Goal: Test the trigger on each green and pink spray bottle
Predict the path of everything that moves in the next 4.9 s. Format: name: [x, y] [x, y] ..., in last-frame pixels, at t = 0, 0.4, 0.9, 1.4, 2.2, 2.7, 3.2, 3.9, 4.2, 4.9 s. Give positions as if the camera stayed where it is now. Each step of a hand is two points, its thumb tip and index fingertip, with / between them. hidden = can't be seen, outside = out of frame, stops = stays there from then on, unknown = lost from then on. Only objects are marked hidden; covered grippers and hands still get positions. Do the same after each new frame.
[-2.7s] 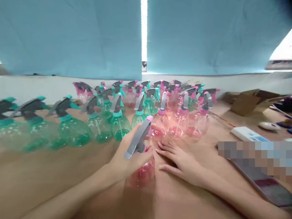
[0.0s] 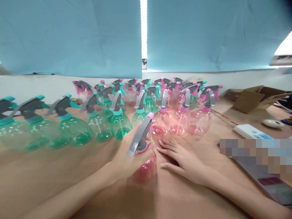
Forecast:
left hand: [151, 144]/[154, 123] [152, 145]/[155, 130] [149, 144]/[147, 141] [150, 144]/[153, 129] [150, 142]/[152, 123] [150, 141]/[151, 119] [150, 142]/[151, 122] [149, 145]/[148, 140] [150, 144]/[154, 127] [150, 142]/[153, 122]

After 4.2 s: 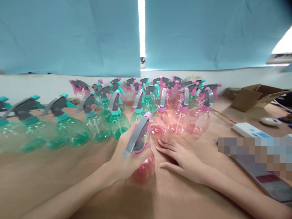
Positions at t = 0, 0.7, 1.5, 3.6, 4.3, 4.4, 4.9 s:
pink spray bottle: [141, 156] [141, 155] [141, 155] [150, 160] outside outside [271, 112]
left hand: [149, 144]/[153, 127] [149, 142]/[152, 122] [148, 141]/[152, 125] [154, 141]/[154, 122] [242, 147]/[221, 117] [254, 146]/[224, 113] [216, 148]/[209, 135]
right hand: [161, 167]/[156, 149] [161, 168]/[155, 148] [161, 167]/[156, 148] [162, 176]/[156, 147] [203, 172]/[197, 143] [214, 166]/[211, 137] [228, 124]/[230, 108]

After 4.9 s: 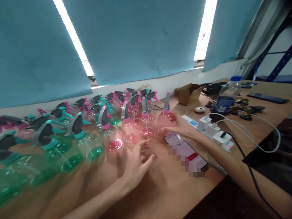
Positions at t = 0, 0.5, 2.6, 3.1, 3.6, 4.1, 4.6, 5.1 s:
pink spray bottle: [167, 119] [163, 118] hidden hidden [162, 122] stops
green spray bottle: outside outside outside outside outside outside [71, 206] [71, 200]
left hand: [153, 153]/[149, 142] [152, 153]/[150, 143] outside outside outside outside/[55, 181] [86, 175]/[88, 166] [85, 173]/[82, 172]
right hand: [162, 128]/[162, 114] [160, 126]/[158, 113] outside outside outside outside [99, 188]/[96, 172] [111, 185]/[104, 182]

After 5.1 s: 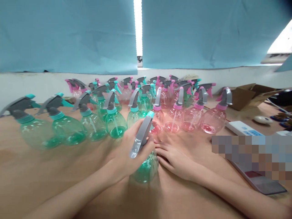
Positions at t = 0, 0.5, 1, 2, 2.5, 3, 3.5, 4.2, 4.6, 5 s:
green spray bottle: [144, 157] [142, 159] [143, 158] [144, 156] [144, 156] [144, 157] [141, 159] [141, 151] stops
left hand: [152, 139]/[151, 137] [147, 139]/[151, 141] [151, 138]/[151, 138] [152, 138]/[155, 132] [152, 138]/[155, 131] [151, 139]/[149, 138] [148, 141]/[151, 142] [152, 134]/[146, 137] [152, 133]/[148, 136] [153, 134]/[148, 135]
right hand: [156, 158]/[148, 154] [156, 160]/[149, 151] [157, 161]/[148, 151] [157, 162]/[149, 151] [156, 161]/[149, 151] [156, 161]/[149, 152] [156, 161]/[151, 151] [158, 160]/[153, 148] stops

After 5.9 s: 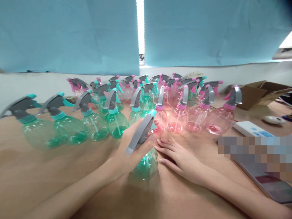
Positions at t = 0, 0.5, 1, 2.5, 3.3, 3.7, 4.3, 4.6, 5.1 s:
left hand: [156, 135]/[150, 136] [156, 134]/[148, 139] [151, 134]/[152, 136] [152, 134]/[149, 133] [151, 134]/[150, 133] [150, 134]/[150, 129] [150, 134]/[151, 122] stops

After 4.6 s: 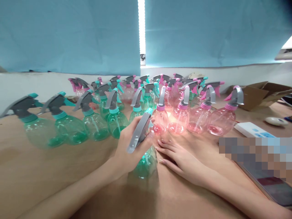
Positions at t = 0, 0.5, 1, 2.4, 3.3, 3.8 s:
green spray bottle: [142, 151] [142, 152] [143, 152] hidden [141, 155] [74, 173]
right hand: [161, 162]/[155, 149] [161, 162]/[155, 148] [161, 162]/[155, 149] [161, 162]/[155, 150] [142, 177]/[141, 144] [74, 201]/[85, 156]

